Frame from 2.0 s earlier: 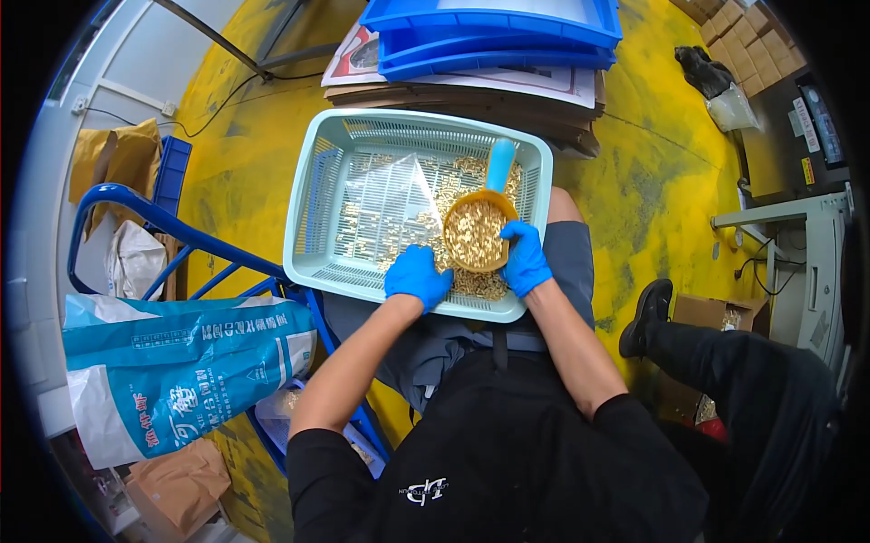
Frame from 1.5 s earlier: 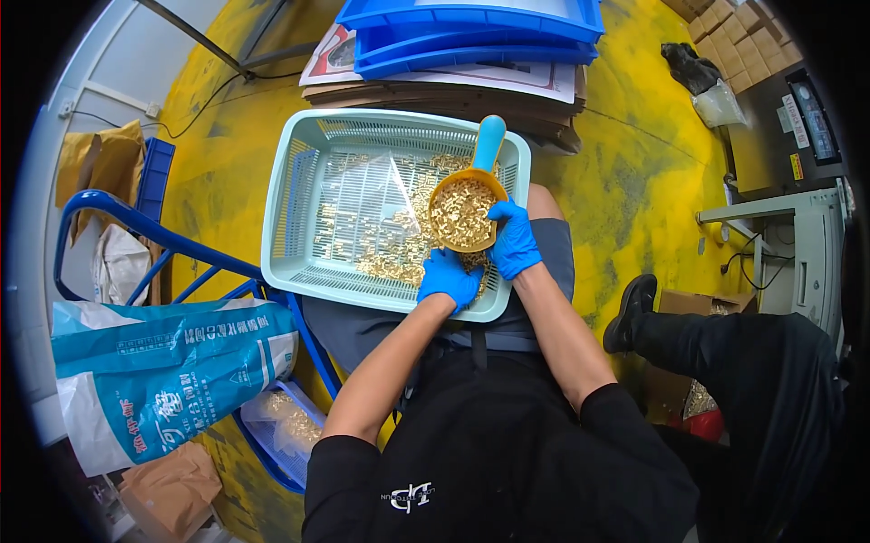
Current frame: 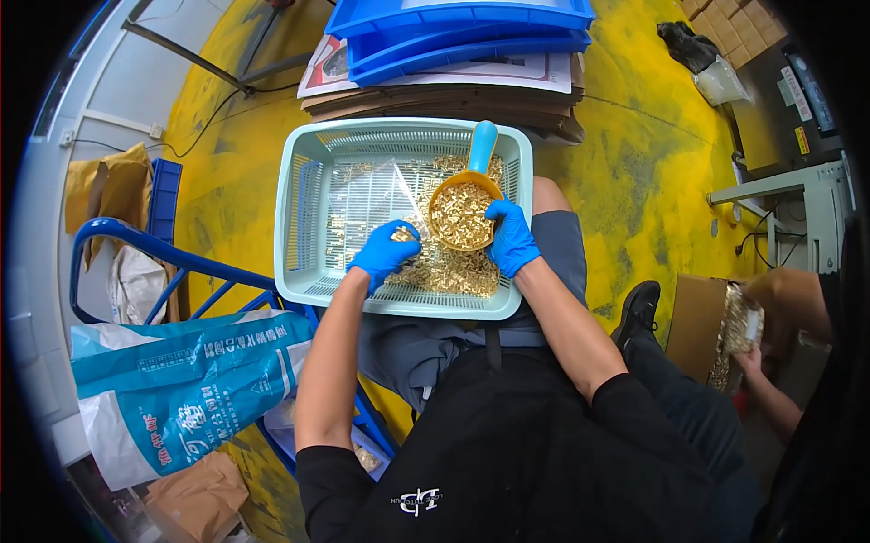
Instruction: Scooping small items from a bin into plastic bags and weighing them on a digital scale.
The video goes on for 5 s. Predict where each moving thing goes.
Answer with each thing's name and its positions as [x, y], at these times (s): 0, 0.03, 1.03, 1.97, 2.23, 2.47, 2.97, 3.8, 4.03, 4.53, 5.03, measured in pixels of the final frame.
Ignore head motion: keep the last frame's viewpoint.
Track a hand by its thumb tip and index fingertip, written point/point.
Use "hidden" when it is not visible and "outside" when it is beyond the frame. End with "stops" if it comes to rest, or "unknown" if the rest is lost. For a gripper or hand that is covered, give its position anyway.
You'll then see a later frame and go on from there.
yellow scoop with blue handle: [466, 205] [466, 206] [473, 197] [463, 195] [469, 213] [467, 214] [471, 219] [456, 240] [459, 247] [444, 238] [428, 247]
clear plastic bag: [378, 201] [378, 201] [378, 201] [378, 201] [378, 201] [378, 201] [375, 210] [375, 223] stops
left hand: [424, 247]/[420, 239] [418, 242]/[414, 234] [486, 230]/[488, 207] [415, 213]/[408, 224] [451, 200]/[441, 196] [390, 248]/[381, 215] [390, 252]/[384, 239] [399, 239]/[389, 252] [397, 239]/[393, 247] [403, 249]/[393, 249] [403, 248]/[397, 247]
right hand: [488, 210]/[477, 188] [488, 210]/[478, 188] [494, 206]/[479, 180] [481, 201]/[473, 181] [481, 224]/[469, 201] [486, 225]/[474, 201] [492, 228]/[482, 208] [476, 234]/[460, 223] [473, 232]/[455, 229] [467, 234]/[451, 225] [448, 233]/[432, 231]

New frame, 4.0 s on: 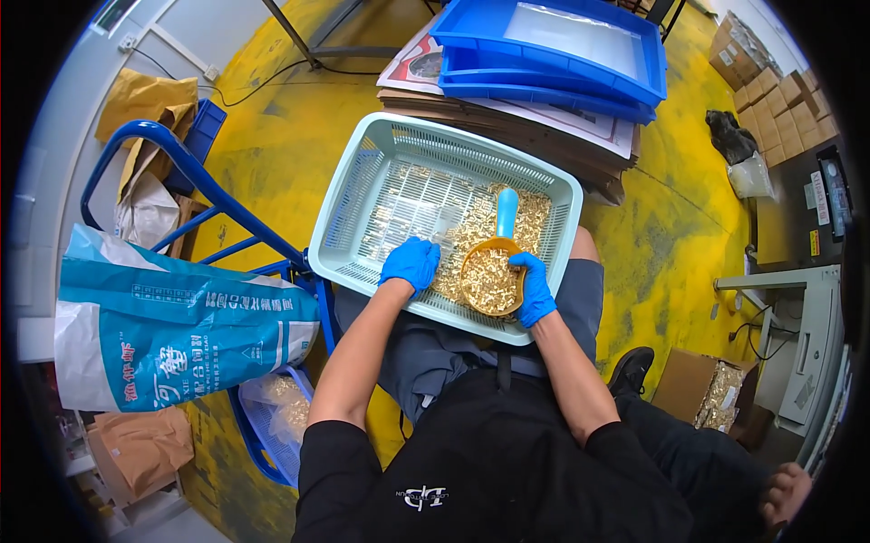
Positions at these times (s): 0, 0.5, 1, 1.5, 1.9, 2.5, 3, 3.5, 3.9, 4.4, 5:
yellow scoop with blue handle: [495, 270] [482, 259] [469, 261] [471, 261] [474, 258] [483, 264] [485, 270] [486, 259] [483, 257] [508, 244] [525, 240]
clear plastic bag: [424, 224] [425, 221] [425, 221] [441, 218] [447, 216] [455, 214] [458, 212] [469, 214] [473, 221] [482, 228] [485, 228]
left hand: [437, 247]/[428, 253] [439, 258]/[428, 256] [441, 257]/[434, 254] [437, 246]/[426, 254] [436, 242]/[428, 252] [445, 256]/[449, 246] [454, 260]/[464, 246] [452, 243]/[448, 246] [447, 250]/[437, 263] [478, 256]/[468, 267] [486, 253]/[483, 267]
right hand: [513, 259]/[495, 252] [506, 260]/[490, 248] [493, 253]/[476, 248] [490, 262]/[473, 248] [496, 260]/[479, 243] [507, 265]/[485, 247] [510, 271]/[482, 253] [510, 256]/[492, 242] [504, 245]/[495, 252] [513, 230]/[513, 229] [510, 207]/[520, 218]

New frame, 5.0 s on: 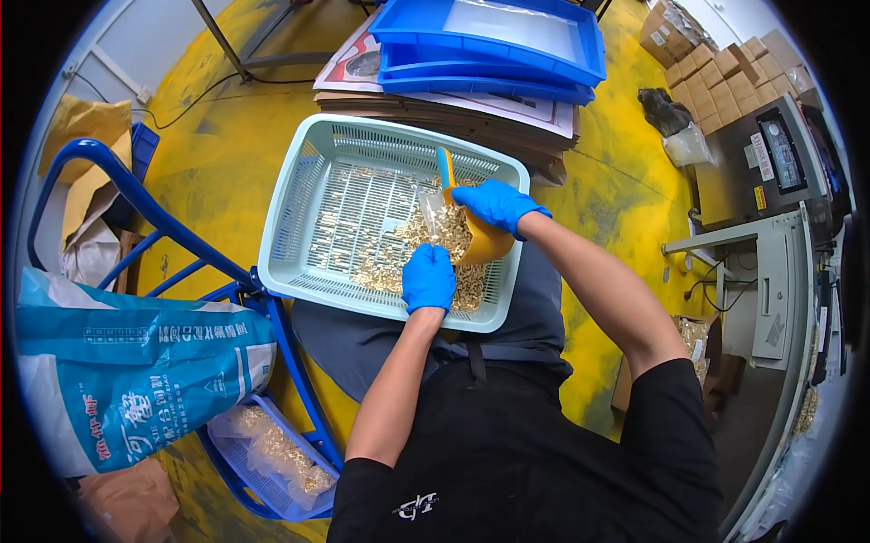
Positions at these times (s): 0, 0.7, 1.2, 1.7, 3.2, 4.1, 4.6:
yellow scoop with blue handle: [476, 228] [470, 215] [451, 208] [457, 206] [369, 141] [387, 208] [387, 208]
clear plastic bag: [438, 220] [429, 213] [417, 210] [423, 209] [426, 218] [411, 238] [429, 219]
left hand: [437, 247]/[436, 261] [435, 237]/[438, 244] [424, 230]/[428, 241] [441, 226]/[442, 237] [428, 243]/[437, 253] [402, 199]/[382, 211] [397, 194]/[380, 206]
right hand: [458, 197]/[469, 208] [437, 179]/[467, 186] [417, 174]/[446, 175] [427, 171]/[456, 176] [376, 126]/[390, 119] [421, 213]/[432, 211] [465, 219]/[469, 220]

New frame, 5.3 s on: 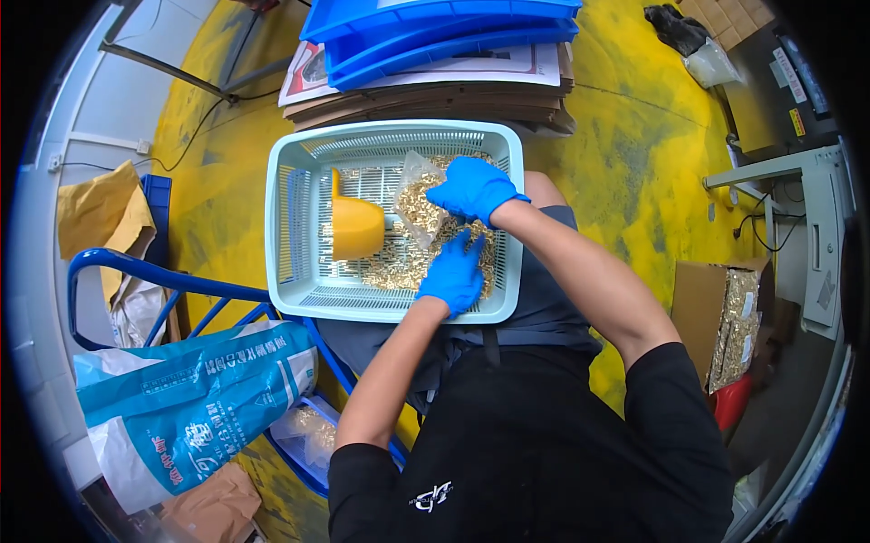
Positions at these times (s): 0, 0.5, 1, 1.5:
left hand: [481, 272]/[479, 236] [491, 283]/[479, 268] [493, 276]/[476, 278] [443, 230]/[444, 255]
right hand: [439, 192]/[451, 193] [451, 196]/[459, 218] stops

